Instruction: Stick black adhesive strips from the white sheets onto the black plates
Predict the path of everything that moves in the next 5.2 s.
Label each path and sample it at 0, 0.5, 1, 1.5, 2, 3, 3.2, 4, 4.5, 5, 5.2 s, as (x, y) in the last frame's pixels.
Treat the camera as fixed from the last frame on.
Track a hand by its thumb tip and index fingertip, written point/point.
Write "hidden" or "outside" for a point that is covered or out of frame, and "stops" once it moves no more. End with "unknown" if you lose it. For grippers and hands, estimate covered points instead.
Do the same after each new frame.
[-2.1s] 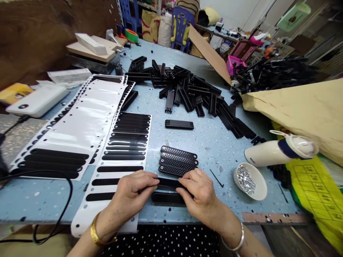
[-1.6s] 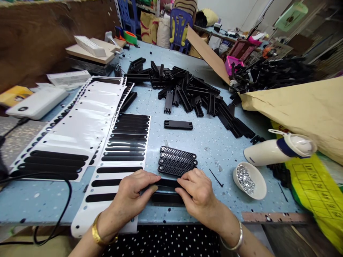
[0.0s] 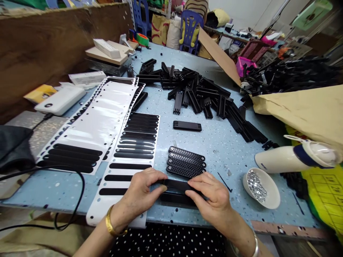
black adhesive strip: (176, 185) (176, 185) (176, 185) (176, 184) (176, 184) (182, 185) (181, 184) (184, 184) (184, 184) (187, 184) (184, 185)
right hand: (189, 188)/(185, 186) (191, 190)/(186, 188) (189, 189)/(185, 187) (188, 188)/(184, 187) (188, 186)/(184, 187) (195, 189)/(192, 188) (198, 190)/(194, 187) (200, 191)/(196, 186) (204, 192)/(196, 184) (212, 192)/(206, 187) (201, 191)/(199, 185)

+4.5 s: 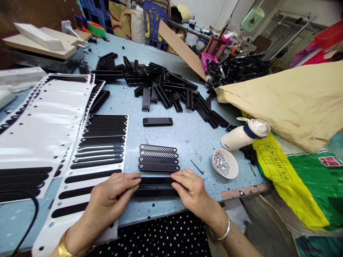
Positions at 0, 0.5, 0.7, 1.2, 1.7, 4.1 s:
black adhesive strip: (73, 209) (73, 209) (73, 209) (73, 209) outside hidden
narrow white sheet of black strips: (94, 171) (94, 171) (94, 171) (94, 171) (88, 202) (84, 175)
left hand: (136, 185)/(143, 182) (135, 185)/(141, 180) (135, 184)/(142, 176) (36, 246)/(37, 256) outside unknown
right hand: (175, 183)/(167, 177) (184, 180)/(178, 177) (174, 183)/(173, 177) (179, 186)/(175, 184) outside unknown

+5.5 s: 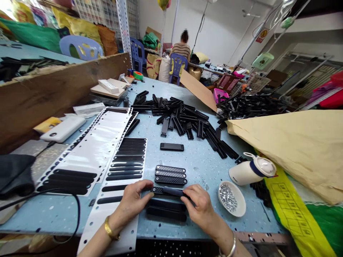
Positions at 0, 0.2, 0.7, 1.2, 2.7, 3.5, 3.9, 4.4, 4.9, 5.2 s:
right hand: (183, 195)/(180, 193) (179, 195)/(175, 193) (174, 194)/(170, 193) (174, 193)/(170, 193) (173, 192)/(170, 194) (173, 193)/(169, 190) (174, 194)/(169, 189) (189, 195)/(187, 191) (184, 188)/(184, 197) (183, 187)/(182, 193)

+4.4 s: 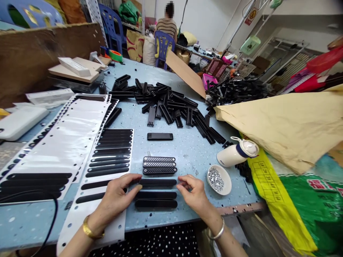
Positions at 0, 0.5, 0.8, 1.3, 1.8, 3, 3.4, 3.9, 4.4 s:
black adhesive strip: (158, 183) (157, 182) (158, 182) (154, 188) (157, 190) stops
black adhesive strip: (94, 197) (94, 197) (94, 197) (94, 197) (75, 244) (141, 171) (127, 220) (159, 189) (159, 185)
narrow white sheet of black strips: (105, 179) (105, 179) (105, 179) (105, 179) (106, 211) (101, 202) (98, 192) stops
left hand: (141, 184)/(142, 177) (142, 184)/(145, 182) (141, 185)/(145, 182) (97, 206)/(100, 205) outside (58, 247)/(57, 230) (122, 216)/(124, 221) (146, 186)/(144, 189) (143, 186)/(149, 181)
right hand: (179, 183)/(176, 180) (173, 177)/(174, 186) (172, 176)/(172, 182) (159, 187)/(155, 190) outside (135, 165)/(133, 166) (133, 224)/(130, 217) (175, 198)/(169, 191) (171, 190)/(167, 187)

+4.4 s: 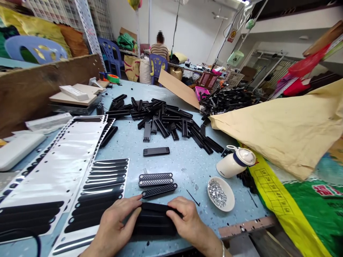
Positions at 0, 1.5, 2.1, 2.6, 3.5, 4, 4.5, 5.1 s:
black adhesive strip: (155, 207) (151, 196) (151, 195) (151, 195) (152, 195) (153, 195) (154, 194) (158, 194)
black carbon-pattern plate: (159, 191) (152, 200) (152, 200) (152, 200) hidden hidden hidden hidden
left hand: (138, 209)/(144, 204) (138, 199)/(143, 194) (139, 199)/(142, 196) (139, 200)/(143, 196) (139, 199)/(145, 195) stops
right hand: (169, 211)/(164, 209) (165, 197)/(161, 193) (164, 196)/(160, 193) (164, 196)/(159, 194) (164, 196)/(159, 194) (165, 196)/(159, 192) (166, 196)/(163, 189) (173, 187)/(173, 196)

